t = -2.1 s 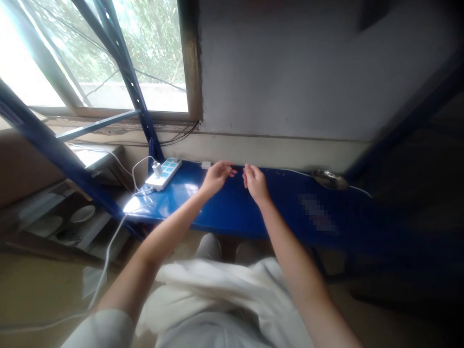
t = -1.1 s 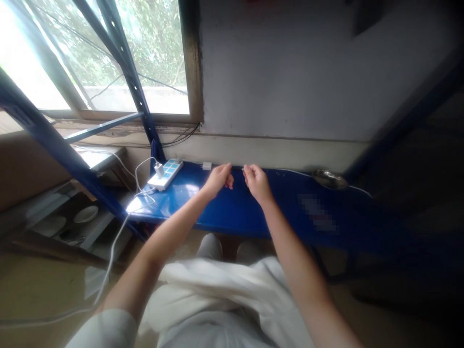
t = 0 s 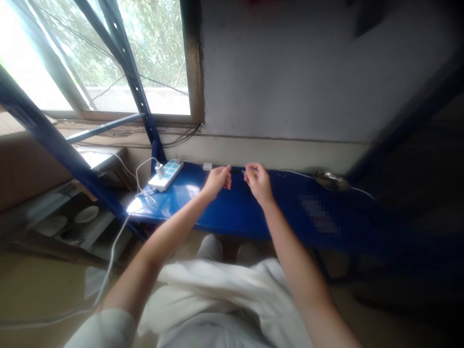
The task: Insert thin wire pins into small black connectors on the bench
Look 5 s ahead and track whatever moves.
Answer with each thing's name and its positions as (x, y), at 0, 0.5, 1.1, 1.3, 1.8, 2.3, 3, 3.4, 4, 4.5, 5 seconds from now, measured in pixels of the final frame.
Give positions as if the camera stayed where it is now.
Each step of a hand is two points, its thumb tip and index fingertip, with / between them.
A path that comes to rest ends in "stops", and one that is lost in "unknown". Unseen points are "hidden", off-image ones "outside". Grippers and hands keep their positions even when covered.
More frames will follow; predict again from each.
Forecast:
small black connector: (233, 168) (236, 168) (242, 179) (247, 187) (250, 193) (249, 196) (247, 193) (244, 192) (239, 180) stops
thin silver wire pin: (244, 171) (242, 170) (253, 173) (256, 183) (256, 193) (255, 196) (255, 197) (255, 196) (245, 186) (240, 185) (239, 185)
left hand: (232, 165)/(231, 177) (235, 168)/(233, 169) (240, 179)/(237, 177) (246, 189)/(242, 187) (250, 194)/(248, 193) (248, 196)/(245, 195) (244, 195)/(247, 190) (243, 193)/(242, 192) (235, 180)/(233, 179) (231, 181)/(230, 179) (233, 185)/(237, 179)
right hand: (247, 168)/(247, 169) (242, 174)/(241, 172) (251, 178)/(251, 178) (257, 185)/(257, 186) (255, 196)/(256, 197) (254, 199)/(255, 198) (254, 199)/(256, 198) (254, 198)/(256, 198) (244, 192)/(243, 193) (240, 191)/(239, 193) (239, 189)/(239, 189)

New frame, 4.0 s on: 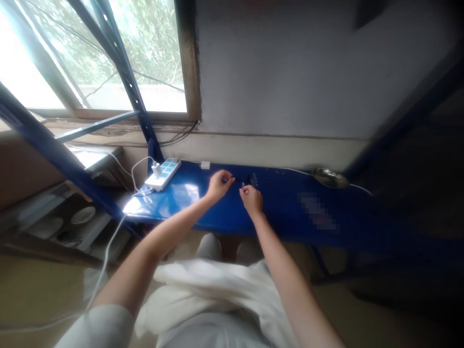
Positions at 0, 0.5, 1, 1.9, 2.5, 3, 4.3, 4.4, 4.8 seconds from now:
small black connector: (236, 179) (233, 179) (234, 181) (235, 182) (227, 180) (209, 178) stops
left hand: (233, 179)/(231, 178) (229, 179)/(228, 178) (231, 184)/(235, 177) (236, 182)/(233, 178) (229, 183)/(226, 184) (209, 182)/(208, 182) (241, 193)/(244, 183) (245, 195)/(250, 184) (244, 191)/(245, 191)
right hand: (242, 190)/(242, 192) (238, 189)/(237, 191) (237, 187)/(237, 188) (236, 186)/(237, 188) (236, 188)/(235, 186) (233, 190)/(231, 189) (258, 195)/(259, 193) (255, 195)/(257, 194) (253, 193)/(255, 193)

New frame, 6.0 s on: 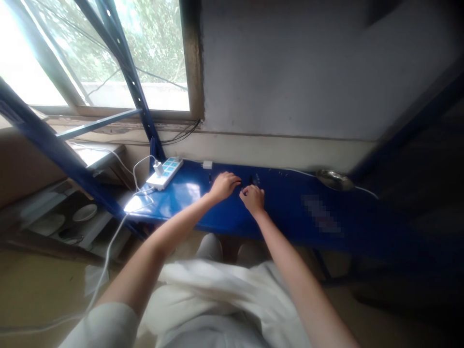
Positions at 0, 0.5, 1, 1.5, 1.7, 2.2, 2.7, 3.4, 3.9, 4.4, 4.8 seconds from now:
small black connector: (241, 185) (239, 187) (218, 176) (215, 178) stops
small black connector: (252, 184) (252, 184) (252, 184) (252, 184) (252, 184) (252, 184) (252, 184) (252, 184) (247, 184) (244, 178) (243, 178)
thin silver wire pin: (258, 185) (258, 185) (258, 185) (258, 185) (258, 185) (258, 185) (258, 185) (259, 189) (256, 189) (249, 182) (245, 183)
left hand: (240, 183)/(241, 182) (238, 187)/(239, 186) (217, 173)/(219, 173) (215, 175)/(216, 176) (214, 176)/(216, 176) (215, 176)/(215, 176) (215, 177)/(215, 175) (245, 193)/(253, 181) (246, 186)/(246, 186) (241, 178)/(241, 177) (241, 175)/(241, 175)
right hand: (244, 192)/(244, 195) (242, 191)/(242, 193) (247, 193)/(245, 192) (248, 195)/(244, 193) (248, 195)/(245, 193) (248, 195)/(245, 193) (251, 194)/(248, 192) (258, 191)/(259, 191) (254, 190)/(256, 190) (247, 186)/(247, 188) (247, 186)/(246, 188)

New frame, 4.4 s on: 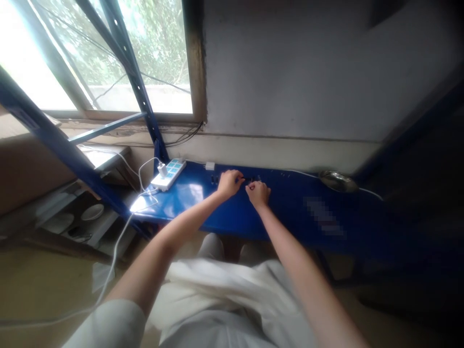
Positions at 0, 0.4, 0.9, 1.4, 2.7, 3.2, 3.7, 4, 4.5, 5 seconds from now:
small black connector: (246, 180) (244, 179) (243, 186) (226, 176) (220, 180) stops
small black connector: hidden hidden hidden hidden hidden hidden (254, 183) (253, 183) (247, 185) (238, 190)
left hand: (243, 180)/(242, 179) (242, 177)/(243, 177) (241, 183)/(241, 183) (225, 174)/(227, 174) (221, 177)/(222, 178) (235, 174)/(236, 171) (251, 191)/(255, 182) (251, 189)/(253, 185) (245, 187)/(246, 185) (235, 192)/(235, 191)
right hand: (249, 187)/(249, 189) (248, 187)/(247, 190) (244, 187)/(245, 190) (248, 189)/(247, 190) (253, 189)/(252, 189) (260, 190)/(260, 190) (265, 196)/(264, 192) (262, 198)/(261, 194) (256, 197)/(256, 191) (253, 193)/(255, 188)

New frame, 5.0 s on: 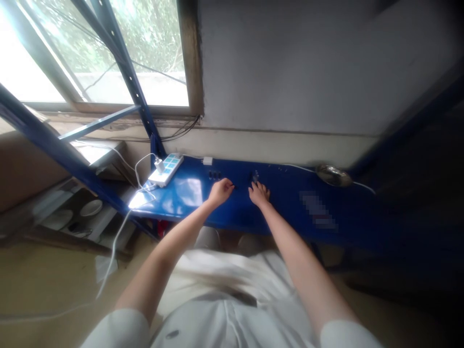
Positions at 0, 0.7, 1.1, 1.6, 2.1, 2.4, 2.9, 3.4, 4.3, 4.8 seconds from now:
small black connector: (235, 186) (236, 171) (234, 171) (233, 172) (238, 176) (238, 175) (239, 176) (236, 170) (223, 176) (223, 176)
thin silver wire pin: (255, 182) (249, 170) (245, 174) (244, 174) (243, 177) (242, 176) (240, 179) hidden hidden hidden
left hand: (233, 187)/(232, 186) (235, 172)/(233, 172) (232, 169)/(231, 170) (229, 170)/(228, 170) (235, 173)/(234, 173) (236, 172)/(235, 172) (238, 175)/(238, 173) (234, 168)/(235, 167) (224, 173)/(225, 172) (223, 172)/(224, 172)
right hand: (251, 188)/(252, 182) (257, 173)/(256, 173) (252, 174)/(252, 176) (252, 174)/(251, 176) (247, 174)/(248, 176) (244, 177)/(244, 176) (237, 182)/(239, 180) (246, 181)/(248, 173) (249, 185)/(251, 178) (249, 185)/(250, 179)

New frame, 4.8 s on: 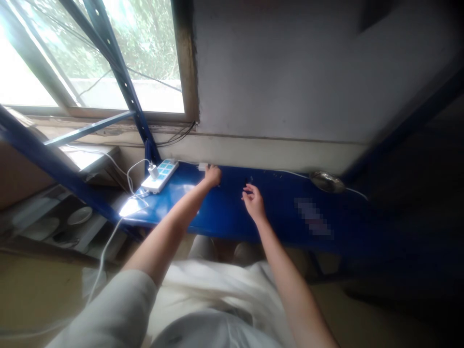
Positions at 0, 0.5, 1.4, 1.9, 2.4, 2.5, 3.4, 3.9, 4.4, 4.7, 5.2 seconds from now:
small black connector: hidden (246, 183) (246, 183) (245, 183) (238, 186) (235, 189) (227, 180) (228, 181) (228, 181) (233, 182) (237, 174)
thin silver wire pin: hidden hidden (250, 183) (250, 183) (250, 184) (250, 184) (243, 177) (237, 181) (237, 180) (237, 182) hidden
left hand: (218, 178)/(220, 179) (225, 178)/(227, 173) (244, 186)/(246, 185) (244, 183)/(245, 184) (236, 190)/(237, 187) (234, 192)/(235, 189) (225, 181)/(224, 179) (225, 181)/(224, 179) (224, 181)/(223, 179) (230, 182)/(229, 181) (236, 173)/(235, 173)
right hand: (244, 192)/(246, 186) (247, 193)/(249, 186) (256, 196)/(256, 187) (255, 196)/(255, 188) (247, 193)/(248, 187) (246, 192)/(247, 186) (249, 182)/(249, 182) (241, 182)/(242, 183) (243, 180)/(244, 181) (239, 181)/(241, 182) (247, 182)/(247, 178)

